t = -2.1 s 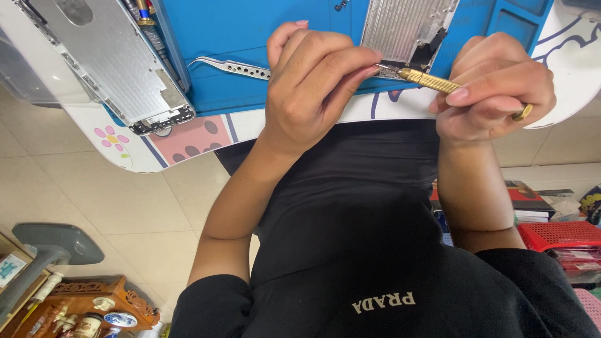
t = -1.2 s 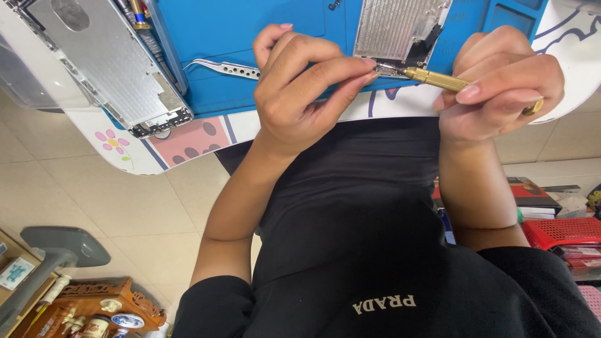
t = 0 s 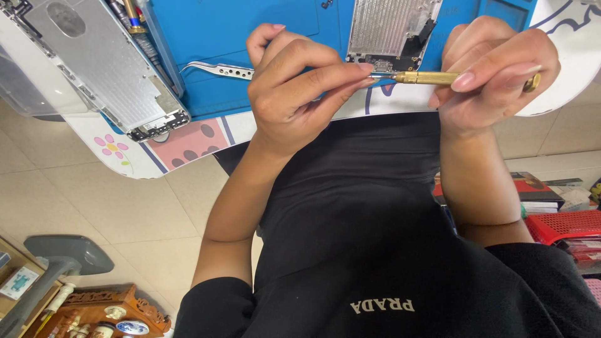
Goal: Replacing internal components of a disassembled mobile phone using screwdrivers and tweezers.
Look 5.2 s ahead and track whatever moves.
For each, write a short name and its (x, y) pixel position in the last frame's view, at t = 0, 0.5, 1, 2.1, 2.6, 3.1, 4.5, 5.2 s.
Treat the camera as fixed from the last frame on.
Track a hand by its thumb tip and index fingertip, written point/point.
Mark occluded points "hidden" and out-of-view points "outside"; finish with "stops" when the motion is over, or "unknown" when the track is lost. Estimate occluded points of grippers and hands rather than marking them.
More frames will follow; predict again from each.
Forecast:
gold precision screwdriver: (451, 79) (451, 78) (460, 71) (475, 79) (463, 79) (456, 80) (445, 86) (435, 112)
left hand: (369, 83)/(365, 73) (372, 85)/(368, 76) (370, 83)/(366, 73) (372, 78)/(384, 60) (378, 75)/(380, 63) (378, 78)/(378, 68) stops
right hand: (526, 80)/(468, 77) (520, 74)/(469, 72) (467, 83)/(451, 61) (492, 95)/(466, 69) (468, 98)/(441, 79) (452, 92)/(432, 75) (433, 93)/(425, 77) (383, 112)/(395, 86)

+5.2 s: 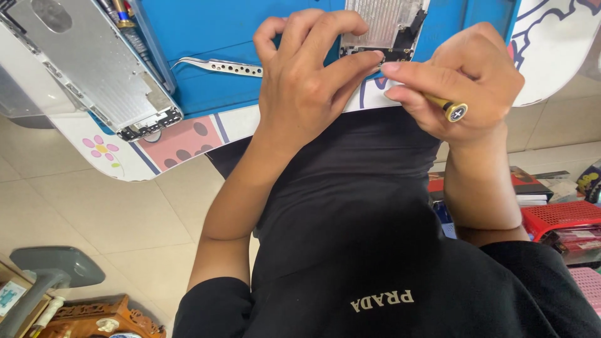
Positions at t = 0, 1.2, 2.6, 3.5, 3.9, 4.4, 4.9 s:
gold precision screwdriver: (432, 96) (428, 86) (423, 81) (438, 78) (448, 80) (466, 60) outside
left hand: (370, 67)/(372, 57) (366, 74)/(370, 63) (375, 87)/(361, 31) (354, 62)/(326, 14) (338, 48)/(323, 6) (333, 52)/(317, 2) (337, 57)/(311, 41)
right hand: (380, 99)/(392, 71) (404, 90)/(427, 78) (403, 86)/(415, 66) (421, 79)/(421, 63) (422, 79)/(434, 68) (457, 68)/(464, 60) outside

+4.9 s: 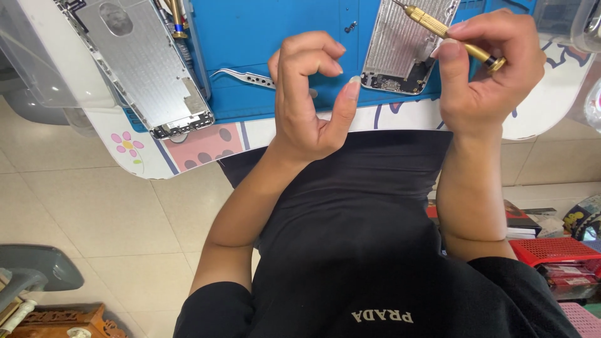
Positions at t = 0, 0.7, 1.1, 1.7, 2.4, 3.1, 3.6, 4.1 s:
gold precision screwdriver: (451, 36) (427, 26) (414, 30) (415, 31) (463, 73) (461, 73) stops
left hand: (354, 82)/(335, 67) (363, 80)/(348, 54) (365, 80)/(353, 56) (367, 80)/(355, 56) (394, 102)/(382, 63) (377, 80)/(373, 73) (381, 87)/(371, 79) (381, 89)/(370, 81)
right hand: (452, 35)/(465, 29) (451, 44)/(444, 26) (434, 39)/(432, 33) (430, 38)/(428, 31) (498, 92)/(491, 53) (495, 90)/(485, 51) (496, 96)/(485, 57) (493, 95)/(483, 57)

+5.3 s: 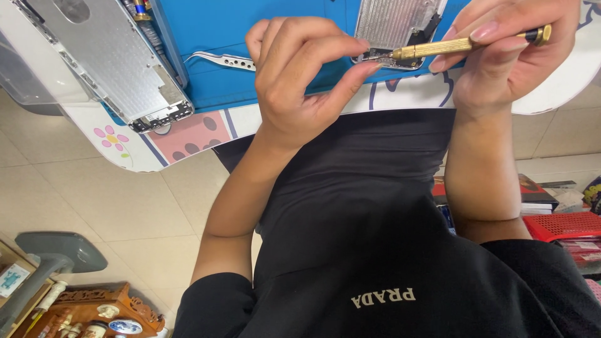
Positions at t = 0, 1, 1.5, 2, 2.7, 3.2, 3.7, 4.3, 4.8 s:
gold precision screwdriver: (460, 44) (467, 54) (440, 62) (434, 62) (416, 88) (412, 83) (404, 86) (424, 81) (425, 73)
left hand: (379, 69)/(359, 49) (356, 55)/(356, 38) (360, 58)/(358, 45) (361, 59)/(358, 46) (286, 97)/(257, 18) (308, 87)/(298, 19) (317, 84)/(308, 19) (321, 83)/(312, 22) (321, 82)/(314, 24)
right hand: (501, 58)/(486, 22) (498, 82)/(486, 35) (461, 94)/(453, 50) (448, 89)/(448, 49) (391, 103)/(423, 95) (388, 85)/(420, 77) (379, 88)/(390, 68) (390, 79)/(402, 51) (393, 77)/(416, 35)

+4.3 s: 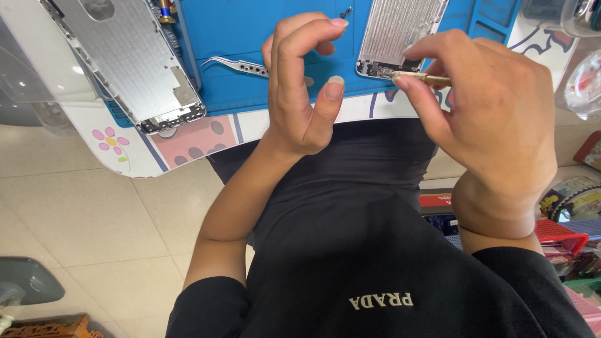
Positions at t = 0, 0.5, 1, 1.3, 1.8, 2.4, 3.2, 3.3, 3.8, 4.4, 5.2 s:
gold precision screwdriver: (432, 80) (432, 73) (425, 78) (428, 76) (439, 76) (489, 42) outside outside outside outside (470, 69)
small metal bracket: hidden hidden hidden hidden outside outside outside outside outside outside (436, 71)
left hand: (342, 80)/(336, 27) (341, 80)/(337, 29) (341, 77)/(337, 27) (339, 76)/(338, 27) (337, 76)/(336, 26) (341, 79)/(341, 32) (344, 82)/(348, 42) (344, 81)/(348, 41) (349, 78)/(351, 38) (345, 78)/(349, 37) (359, 75)/(361, 52)
right hand: (401, 79)/(415, 53) (403, 77)/(426, 41) (405, 76)/(414, 61) (406, 75)/(421, 55) (404, 78)/(448, 26) (465, 48)/(464, 37) outside outside outside outside (433, 70)/(444, 69)

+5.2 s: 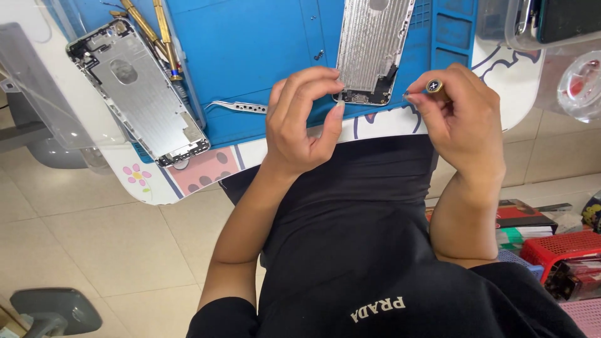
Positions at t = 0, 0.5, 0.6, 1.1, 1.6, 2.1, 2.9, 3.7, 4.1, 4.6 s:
gold precision screwdriver: (439, 91) (421, 86) (420, 86) (411, 87) (401, 92) (389, 118) (395, 121) (402, 94) (396, 94) (393, 98)
silver phone housing with black flex cable: (373, 38) (372, 41) (371, 41) (369, 45) (371, 48) (362, 56) stops
small metal bracket: (407, 96) (387, 92) (386, 92) (379, 92) (374, 96) (361, 132) (371, 137) (363, 96) stops
left hand: (338, 105)/(335, 87) (338, 103)/(337, 87) (338, 103)/(336, 87) (339, 105)/(339, 88) (343, 108)/(346, 95) (367, 141)/(365, 121) (367, 147)/(366, 131) (346, 108)/(352, 97) (348, 109)/(354, 93) (347, 112)/(357, 98)
right hand: (407, 94)/(416, 92) (392, 92)/(398, 88) (392, 90)/(398, 88) (387, 93)/(392, 86) (381, 96)/(388, 92) (369, 129)/(371, 121) (375, 138)/(373, 132) (377, 96)/(384, 97) (371, 98)/(380, 98) (373, 98)/(381, 97)

